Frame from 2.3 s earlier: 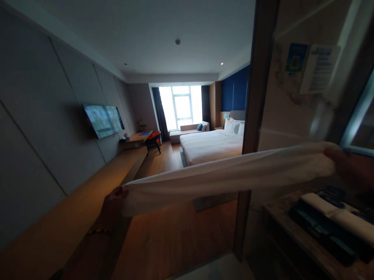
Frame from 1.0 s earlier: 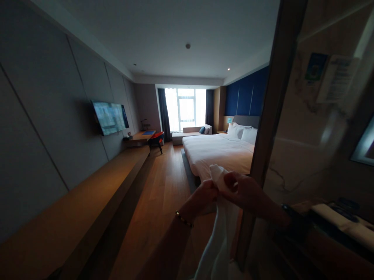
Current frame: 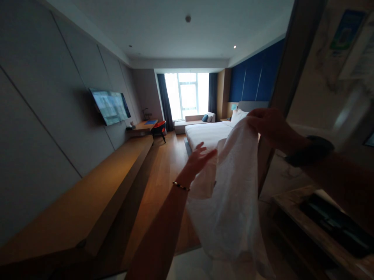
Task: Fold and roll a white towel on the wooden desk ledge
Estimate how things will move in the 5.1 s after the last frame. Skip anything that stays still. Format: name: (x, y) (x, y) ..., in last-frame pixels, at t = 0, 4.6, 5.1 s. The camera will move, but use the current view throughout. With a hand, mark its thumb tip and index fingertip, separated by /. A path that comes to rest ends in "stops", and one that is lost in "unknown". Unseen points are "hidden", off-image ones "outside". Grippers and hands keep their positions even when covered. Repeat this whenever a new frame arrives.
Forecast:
white towel: (229, 198) (88, 196) (91, 198)
left hand: (214, 153)/(208, 145) (23, 245)/(18, 247) (24, 239)/(27, 239)
right hand: (248, 123)/(246, 126) (108, 175)/(110, 175) (102, 181)/(103, 182)

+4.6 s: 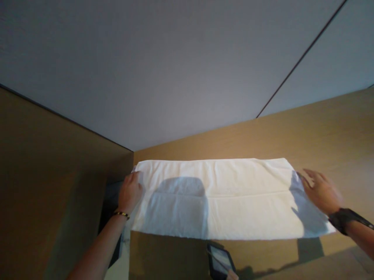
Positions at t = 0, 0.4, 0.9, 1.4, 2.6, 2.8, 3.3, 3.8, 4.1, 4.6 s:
white towel: (225, 199) (225, 201) (228, 215) (224, 215) (223, 215) (211, 215) (195, 211) (276, 213) (277, 204) (311, 218)
left hand: (138, 184)/(141, 174) (151, 166)/(154, 166) (124, 225)/(132, 220) (116, 235)/(131, 228) (130, 205)/(130, 201) (131, 215)/(130, 212) unknown
right hand: (300, 178)/(301, 171) (273, 169)/(270, 166) unknown

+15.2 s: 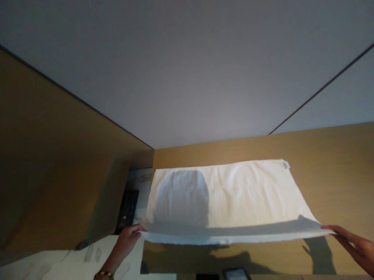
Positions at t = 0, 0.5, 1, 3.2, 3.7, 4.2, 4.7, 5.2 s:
white towel: (225, 202) (223, 196) (221, 199) (218, 210) (214, 206) (271, 205) (279, 208) (286, 216)
left hand: (140, 232)/(144, 234) (153, 203)/(153, 206) unknown

